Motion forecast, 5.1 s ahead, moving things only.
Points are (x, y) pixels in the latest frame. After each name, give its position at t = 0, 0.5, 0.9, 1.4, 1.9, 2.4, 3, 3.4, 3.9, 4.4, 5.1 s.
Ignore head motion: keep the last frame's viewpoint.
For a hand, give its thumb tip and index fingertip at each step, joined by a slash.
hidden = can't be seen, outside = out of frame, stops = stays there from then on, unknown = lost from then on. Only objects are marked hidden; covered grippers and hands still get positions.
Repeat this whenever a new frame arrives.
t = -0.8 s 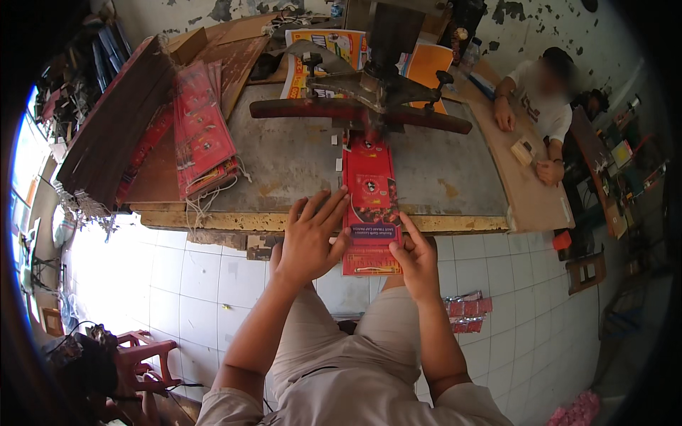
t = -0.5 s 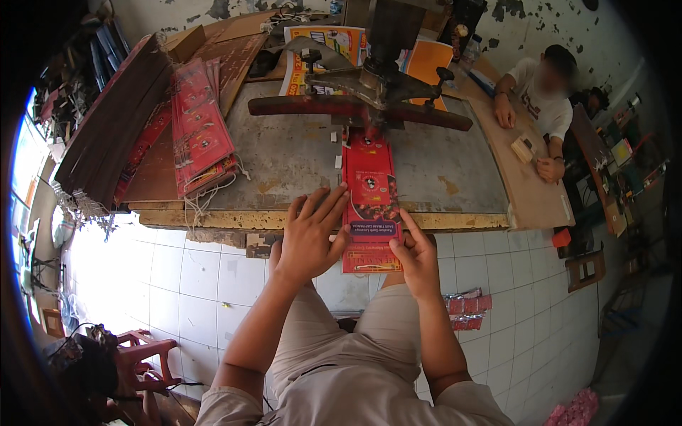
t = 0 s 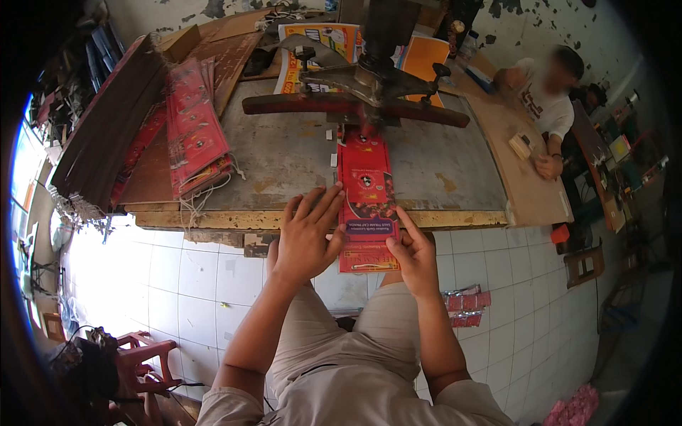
small wooden block: (521, 145) (521, 145) (521, 145) (522, 145) (470, 181) (367, 152) (363, 143) (361, 142) (368, 155) (511, 150) (521, 142)
right hand: (387, 239)/(398, 206) (388, 240)/(399, 208) (465, 199)/(461, 189) (516, 154)/(522, 140) (475, 211)/(480, 193) (376, 185)/(371, 165) (370, 175)/(371, 157) (373, 172)/(373, 155) (374, 188)/(376, 168) (508, 163)/(513, 153) (509, 170)/(512, 164)

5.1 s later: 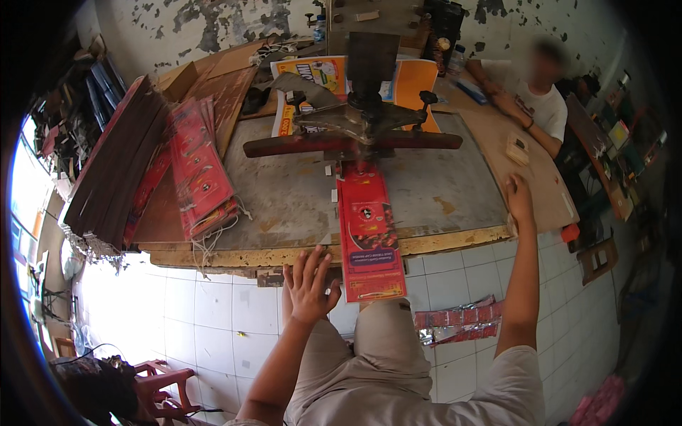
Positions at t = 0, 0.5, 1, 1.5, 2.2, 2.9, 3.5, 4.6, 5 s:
red printed bag with string handle: (367, 215) (367, 215) (368, 214) (369, 215) (361, 180) (360, 174) stops
left hand: (332, 279)/(326, 256) (320, 274)/(317, 252) (327, 160)/(321, 148) (337, 136)/(338, 119) (323, 141)/(326, 128) (347, 248)/(343, 223) (345, 244)/(343, 221) (350, 255)/(348, 222) (394, 268)/(386, 231)
right hand: (507, 180)/(509, 174) (372, 305)/(377, 266) (376, 301)/(382, 268) (375, 306)/(374, 271) (370, 259)/(366, 226) (370, 244)/(367, 215) (369, 242)/(366, 213) (468, 178)/(474, 162) (511, 162)/(514, 145)

